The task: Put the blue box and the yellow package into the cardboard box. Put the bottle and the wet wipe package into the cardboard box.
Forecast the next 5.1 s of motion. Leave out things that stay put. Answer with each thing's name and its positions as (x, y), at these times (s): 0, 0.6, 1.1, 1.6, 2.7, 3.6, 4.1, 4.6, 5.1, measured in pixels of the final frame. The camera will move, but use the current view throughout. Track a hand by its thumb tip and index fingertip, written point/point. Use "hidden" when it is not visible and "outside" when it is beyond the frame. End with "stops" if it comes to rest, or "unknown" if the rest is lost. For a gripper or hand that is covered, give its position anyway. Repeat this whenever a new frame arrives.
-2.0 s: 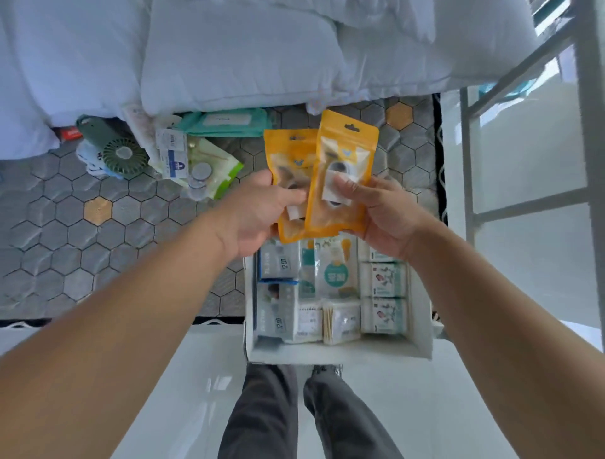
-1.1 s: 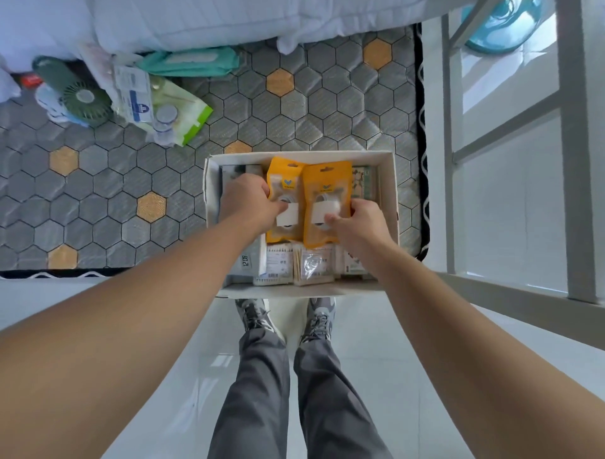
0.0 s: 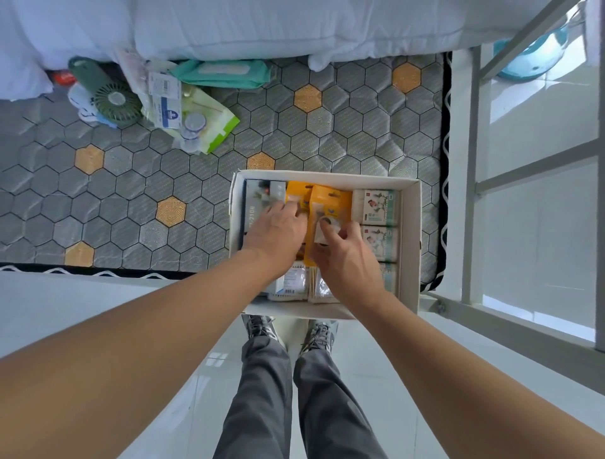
yellow package: (298, 201) (298, 196) (283, 222) (283, 222) (283, 222) (283, 222) hidden hidden hidden
yellow package: (329, 218) (329, 212) (323, 252) stops
white and blue packet: (165, 100) (165, 100) (165, 100) (162, 97) (240, 133) (305, 219) (303, 221) (286, 222) (286, 222)
clear bag of round badges: (193, 129) (193, 129) (193, 129) (189, 129) (292, 133) (333, 217) (326, 229) hidden hidden
left hand: (292, 236)/(299, 221) (304, 233)/(301, 222) (175, 152)/(164, 143) (169, 105)/(155, 115) (248, 141)/(253, 132) (303, 224)/(298, 209) (289, 196)/(290, 194) (182, 173)/(182, 172) (143, 88)/(133, 86)
right hand: (316, 248)/(324, 221) (315, 240)/(317, 224) (263, 145)/(263, 134) (208, 149)/(182, 119) (282, 128)/(295, 111) (323, 235)/(326, 219) (324, 197)/(318, 208) (232, 160)/(233, 159) (172, 102)/(161, 76)

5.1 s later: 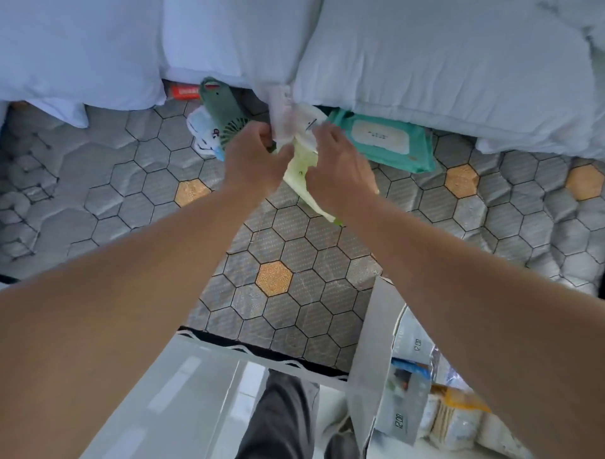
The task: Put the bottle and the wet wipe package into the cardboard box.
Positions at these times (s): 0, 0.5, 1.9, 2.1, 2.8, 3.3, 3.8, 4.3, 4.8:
pale pink tube bottle: (281, 115) (273, 115) (464, 346) (465, 339) (461, 345) (455, 360) stops
cream oval bottle: (308, 121) (305, 130) (493, 356) (495, 357) (505, 362) (491, 379) stops
light green wet wipe package: (306, 178) (306, 178) (306, 178) (306, 178) (306, 178) (306, 178) (306, 178) (318, 186) (341, 199)
left hand: (291, 142)/(275, 133) (294, 132)/(290, 136) (496, 370)/(478, 333) (482, 375)/(485, 321) (483, 369)/(468, 328) (458, 354)/(445, 336) (294, 221)/(270, 208) (291, 174)/(277, 177) (307, 226)/(314, 195)
right hand: (322, 167)/(315, 131) (312, 146)/(319, 145) (518, 363)/(514, 343) (496, 379)/(512, 343) (503, 376)/(496, 356) (471, 341)/(462, 341) (397, 248)/(399, 253) (336, 199)/(347, 201) (379, 222)/(375, 189)

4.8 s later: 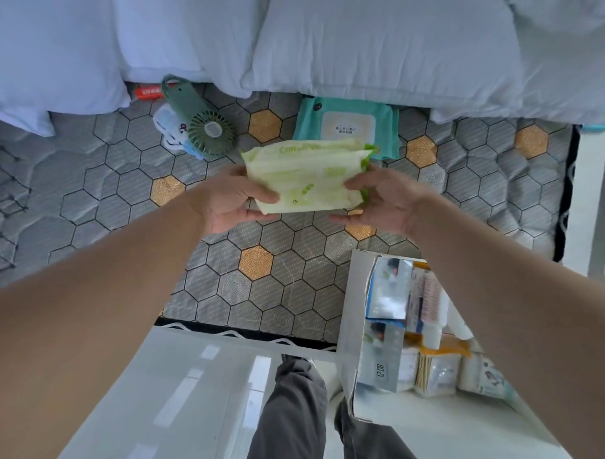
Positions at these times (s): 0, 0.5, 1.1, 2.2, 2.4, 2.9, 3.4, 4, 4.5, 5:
light green wet wipe package: (307, 176) (403, 167) (490, 263) (488, 308) stops
teal wet wipe package: (348, 126) (348, 126) (348, 126) (348, 126) (348, 126) (348, 126) (357, 140) (485, 257) (456, 378) (435, 376)
left hand: (278, 204)/(283, 176) (358, 191)/(385, 157) (491, 272)/(473, 256) (486, 286)/(450, 276) (420, 216)/(409, 227) (332, 141)/(309, 150) (330, 155)/(326, 146) (490, 271)/(472, 249) (462, 401)/(422, 344) (455, 369)/(456, 306)
right hand: (344, 193)/(339, 164) (430, 173)/(429, 166) (578, 296)/(539, 266) (505, 327)/(506, 324) (518, 273)/(506, 273) (406, 152)/(409, 163) (377, 153)/(387, 154) (543, 285)/(519, 252) (504, 402)/(523, 388) (475, 380)/(503, 322)

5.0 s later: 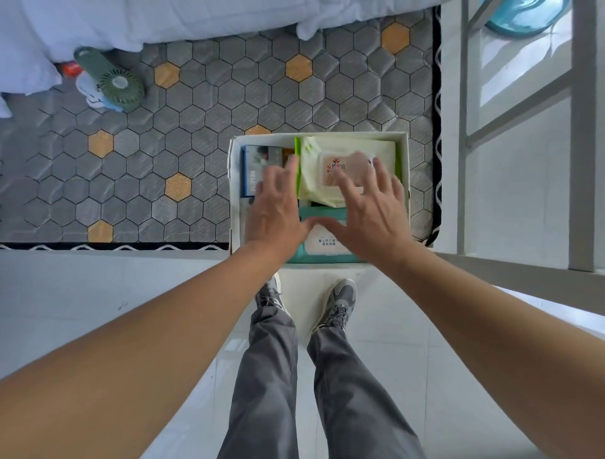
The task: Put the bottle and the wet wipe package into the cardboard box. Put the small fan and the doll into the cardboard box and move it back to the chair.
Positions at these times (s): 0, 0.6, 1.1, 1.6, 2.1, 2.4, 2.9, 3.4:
small green handheld fan: (112, 79) (112, 79) (112, 79) (112, 79) (146, 68) (201, 36) (271, 118) (255, 198)
blue and white plush doll: (91, 92) (91, 92) (91, 92) (91, 92) (118, 90) (159, 92) (208, 129) (200, 179)
left hand: (314, 220)/(293, 161) (289, 181)/(295, 171) (137, 162)/(121, 142) (92, 97)/(85, 97) (114, 85)/(122, 85) (157, 90)/(170, 87) (207, 130)/(212, 116) (194, 171)/(192, 160)
right hand: (319, 218)/(342, 173) (295, 206)/(301, 182) (200, 115)/(211, 114) (118, 111)/(117, 71) (141, 72)/(149, 74) (185, 28)/(204, 37) (259, 128)/(265, 124) (245, 195)/(270, 221)

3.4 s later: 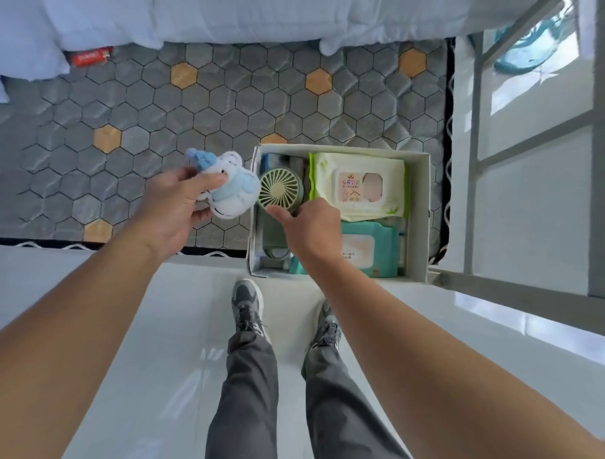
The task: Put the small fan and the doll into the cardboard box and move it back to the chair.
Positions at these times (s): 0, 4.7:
small green handheld fan: (279, 206) outside
blue and white plush doll: (227, 184) outside

